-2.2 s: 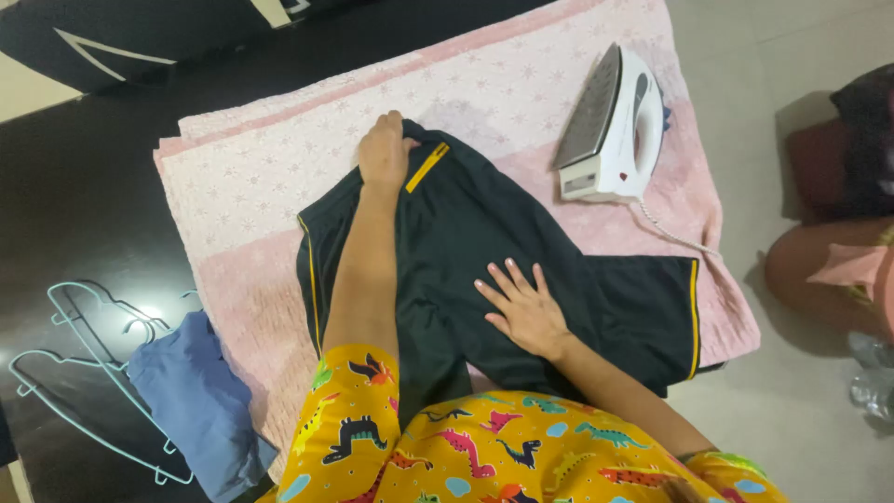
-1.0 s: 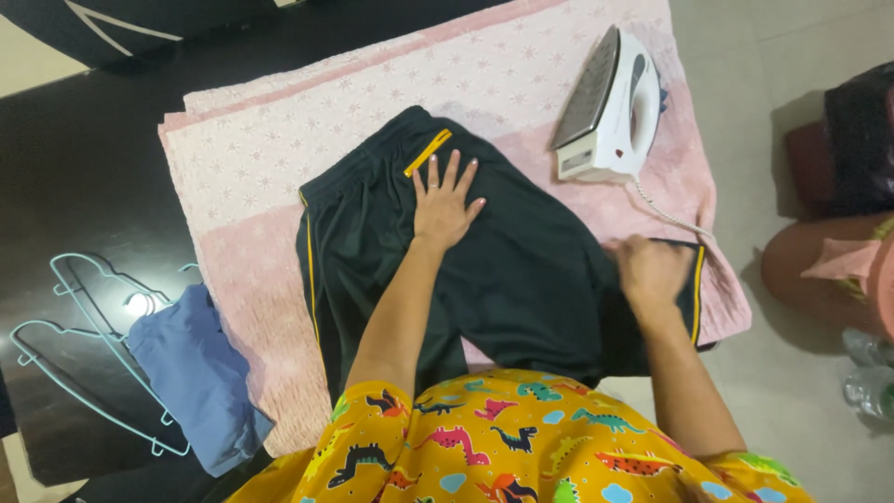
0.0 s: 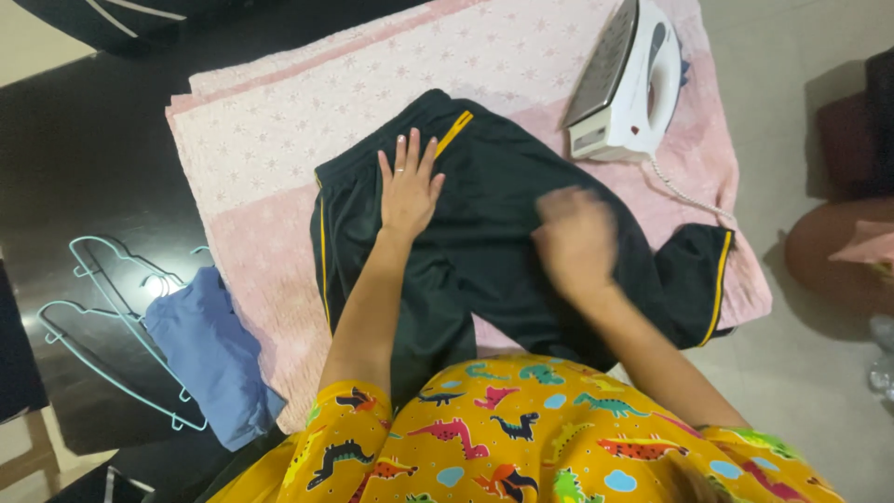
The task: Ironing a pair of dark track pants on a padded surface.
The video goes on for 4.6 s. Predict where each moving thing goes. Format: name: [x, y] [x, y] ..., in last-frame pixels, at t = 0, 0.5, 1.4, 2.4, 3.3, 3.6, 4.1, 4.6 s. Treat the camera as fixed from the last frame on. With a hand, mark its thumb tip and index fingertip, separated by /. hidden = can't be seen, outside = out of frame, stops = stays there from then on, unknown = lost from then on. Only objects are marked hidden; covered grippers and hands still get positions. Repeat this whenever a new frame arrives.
white and blue steam iron: [629, 87] [629, 87] [629, 87] [629, 87] [623, 91] [611, 79] [528, 181] [490, 121]
left hand: [441, 175]/[432, 139] [436, 148]/[432, 112] [405, 119]/[398, 107] [492, 157]/[487, 108] [513, 229]/[512, 185] [489, 213]/[480, 172] [453, 207]/[424, 171] [453, 211]/[428, 172]
right hand: [536, 235]/[542, 203] [496, 330]/[479, 307] [494, 318]/[484, 296] [522, 200]/[539, 162] [648, 110]/[653, 105] [638, 91]/[653, 63] [519, 182]/[521, 135] [480, 112]/[489, 62]

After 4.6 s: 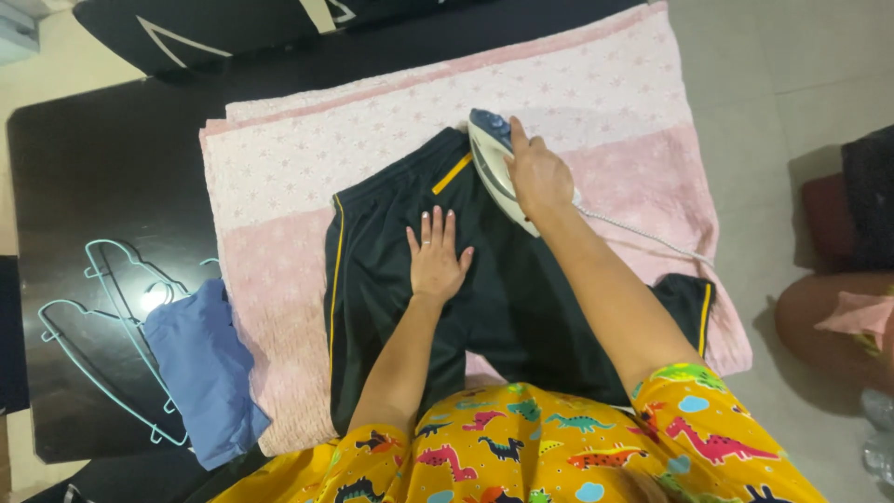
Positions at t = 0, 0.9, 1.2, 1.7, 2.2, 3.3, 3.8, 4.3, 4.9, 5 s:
white and blue steam iron: [514, 170] [523, 220] [519, 224] [513, 231] [501, 222] [467, 203] [469, 232] [493, 278] [469, 235] [476, 244]
left hand: [470, 250]/[449, 212] [462, 241]/[441, 208] [446, 214]/[424, 182] [410, 160]/[400, 156] [406, 153]/[395, 155] [414, 232]/[392, 203] [409, 230]/[388, 202] stops
right hand: [505, 162]/[517, 117] [509, 212]/[517, 170] [508, 218]/[515, 176] [504, 229]/[510, 189] [496, 219]/[498, 181] [453, 203]/[458, 163] [458, 233]/[466, 196] [485, 280]/[493, 241] [456, 233]/[463, 195] [461, 240]/[467, 201]

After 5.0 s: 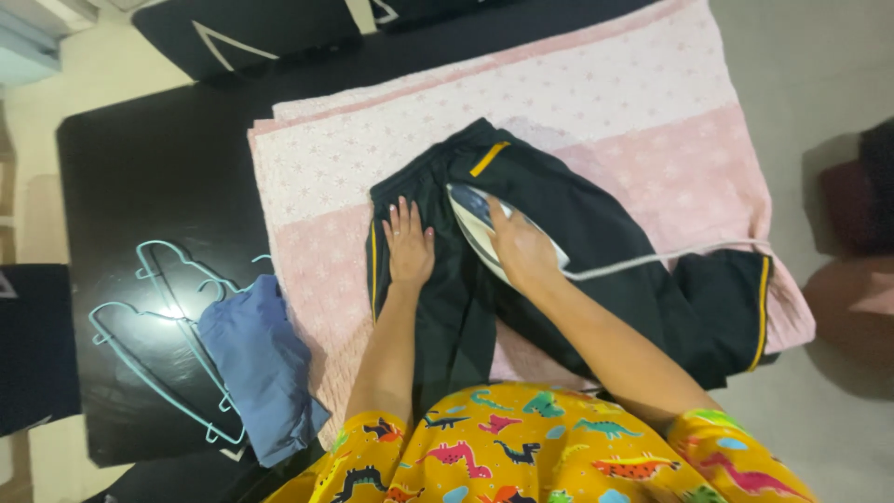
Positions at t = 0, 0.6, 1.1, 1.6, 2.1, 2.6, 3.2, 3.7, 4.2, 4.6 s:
white and blue steam iron: [503, 235] [479, 202] [561, 241] [579, 227] [582, 201] [628, 212] [590, 183] [574, 154] [602, 278] [560, 232]
left hand: [429, 226]/[411, 201] [424, 230]/[406, 204] [427, 232]/[407, 205] [502, 246]/[484, 211] [511, 253]/[484, 211] [512, 254]/[480, 211] [510, 256]/[480, 213] [510, 256]/[480, 216] [488, 245]/[483, 216] [505, 277]/[485, 242]
right hand: [488, 232]/[493, 193] [470, 195]/[469, 159] [548, 248]/[556, 206] [571, 225]/[577, 183] [571, 193]/[579, 155] [626, 204]/[634, 166] [588, 174]/[594, 136] [567, 138]/[581, 100] [595, 280]/[601, 239] [545, 225]/[555, 188]

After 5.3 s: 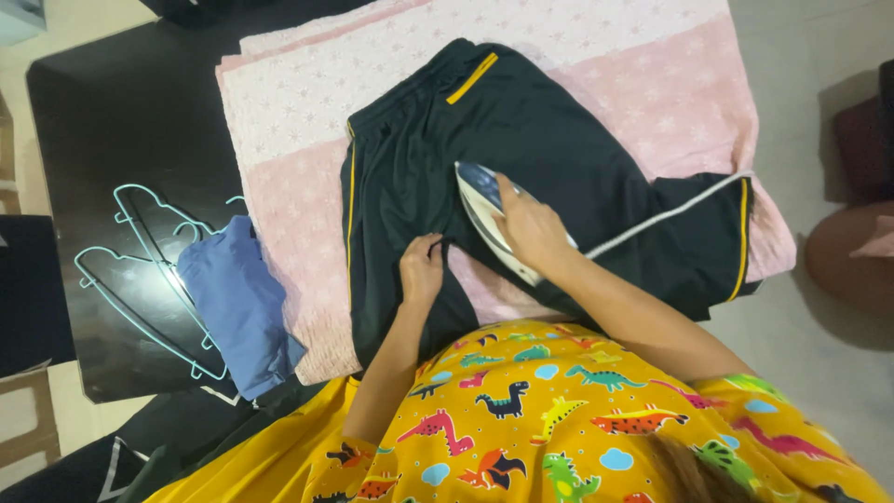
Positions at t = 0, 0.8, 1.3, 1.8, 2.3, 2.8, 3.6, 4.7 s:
white and blue steam iron: [508, 221] [485, 189] [484, 226] [502, 244] [511, 206] [557, 182] [579, 131] [588, 124]
left hand: [436, 244]/[439, 236] [436, 244]/[435, 239] [437, 245]/[436, 238] [437, 243]/[437, 237] [436, 245]/[436, 238] [494, 228]/[481, 191] [501, 233]/[487, 189] [499, 234]/[481, 188]
right hand: [495, 217]/[503, 174] [469, 178]/[500, 140] [469, 221]/[501, 184] [489, 246]/[506, 199] [497, 195]/[511, 152] [550, 169]/[573, 128] [577, 112]/[602, 73] [590, 108]/[599, 58]

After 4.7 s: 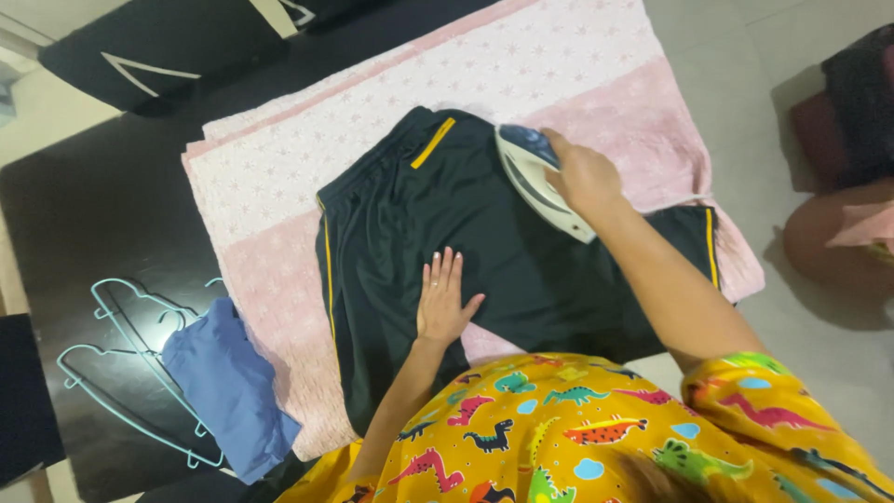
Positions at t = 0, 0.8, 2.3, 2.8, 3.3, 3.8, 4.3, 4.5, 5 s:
dark track pants with yellow trim: [478, 249] [478, 249] [480, 263] [450, 258] [465, 230] [464, 227] [448, 221] [455, 209] [433, 234]
white and blue steam iron: [549, 182] [584, 181] [616, 131] stops
left hand: [481, 297]/[457, 254] [484, 296]/[464, 255] [467, 191]/[470, 186] [304, 164]/[306, 154] [405, 213]/[365, 191] [386, 212]/[365, 215] [335, 200]/[306, 202] [322, 171]/[289, 173] [383, 295]/[319, 271]
right hand: [546, 173]/[546, 129] [584, 175]/[584, 129] [554, 247]/[557, 228] [534, 246]/[547, 240] [576, 246]/[587, 217] [517, 305]/[511, 284] [541, 292]/[531, 280] [539, 289]/[533, 282] [556, 303]/[541, 269]

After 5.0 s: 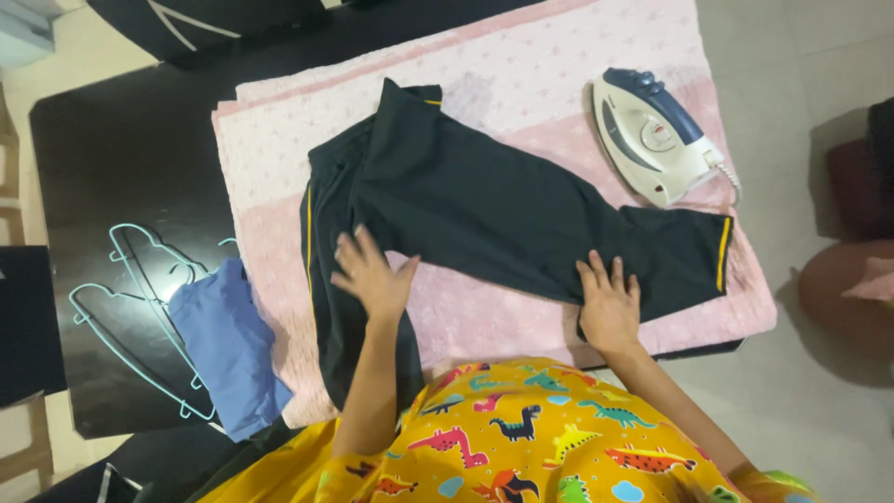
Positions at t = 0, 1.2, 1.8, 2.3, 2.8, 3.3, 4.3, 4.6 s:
dark track pants with yellow trim: [475, 210] [472, 212] [477, 215] [495, 216] [487, 214] stops
left hand: [419, 259]/[361, 224] [478, 236]/[473, 195] [500, 182]/[491, 139] [522, 164]/[509, 115] [554, 222]/[547, 175] [576, 260]/[582, 217] [485, 232]/[469, 196] [489, 233]/[473, 195]
right hand: [591, 299]/[583, 262] [544, 266]/[548, 241] [581, 229]/[580, 209] [688, 238]/[703, 242] [686, 278]/[697, 267] [649, 298]/[731, 291] [619, 211]/[628, 184] [693, 117]/[736, 68]

